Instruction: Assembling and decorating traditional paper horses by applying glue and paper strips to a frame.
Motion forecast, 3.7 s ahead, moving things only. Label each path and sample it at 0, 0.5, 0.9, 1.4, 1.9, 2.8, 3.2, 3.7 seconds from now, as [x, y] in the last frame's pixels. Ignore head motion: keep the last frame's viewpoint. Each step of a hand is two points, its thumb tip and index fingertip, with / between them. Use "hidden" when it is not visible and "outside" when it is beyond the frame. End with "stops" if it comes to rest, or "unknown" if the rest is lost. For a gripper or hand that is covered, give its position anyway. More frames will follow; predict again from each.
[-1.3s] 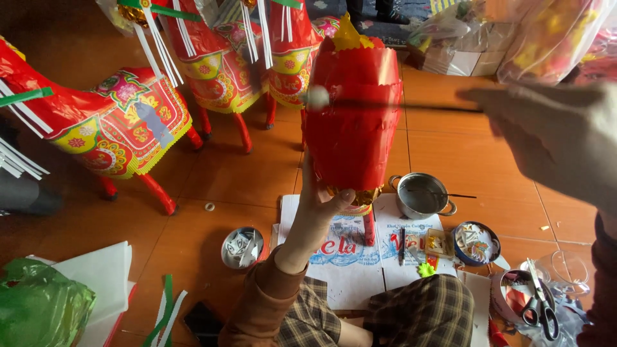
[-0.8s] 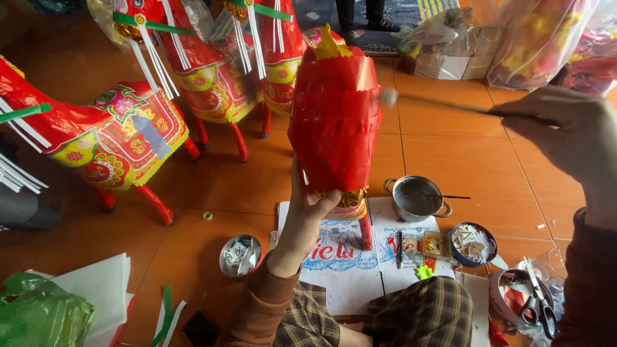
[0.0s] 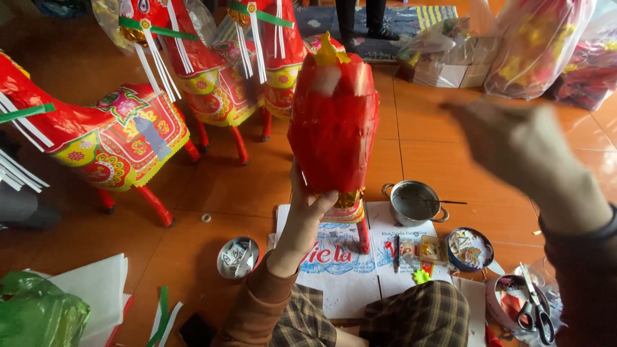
long dark glue brush with white tip: [419, 124] [392, 130] [413, 151] [424, 214] [410, 216] [464, 194] [371, 215] [449, 187]
left hand: [337, 191]/[312, 141] [336, 189]/[311, 142] [340, 189]/[311, 142] [312, 241]/[314, 198] [329, 238]/[331, 214] [341, 213]/[343, 181] [337, 207]/[341, 191] [336, 205]/[337, 179]
right hand: [458, 120]/[441, 113] [454, 121]/[444, 114] [442, 163]/[438, 158] [439, 225]/[431, 222] [424, 233]/[416, 235] [499, 195]/[482, 187] [356, 246]/[365, 237] [521, 176]/[500, 194]

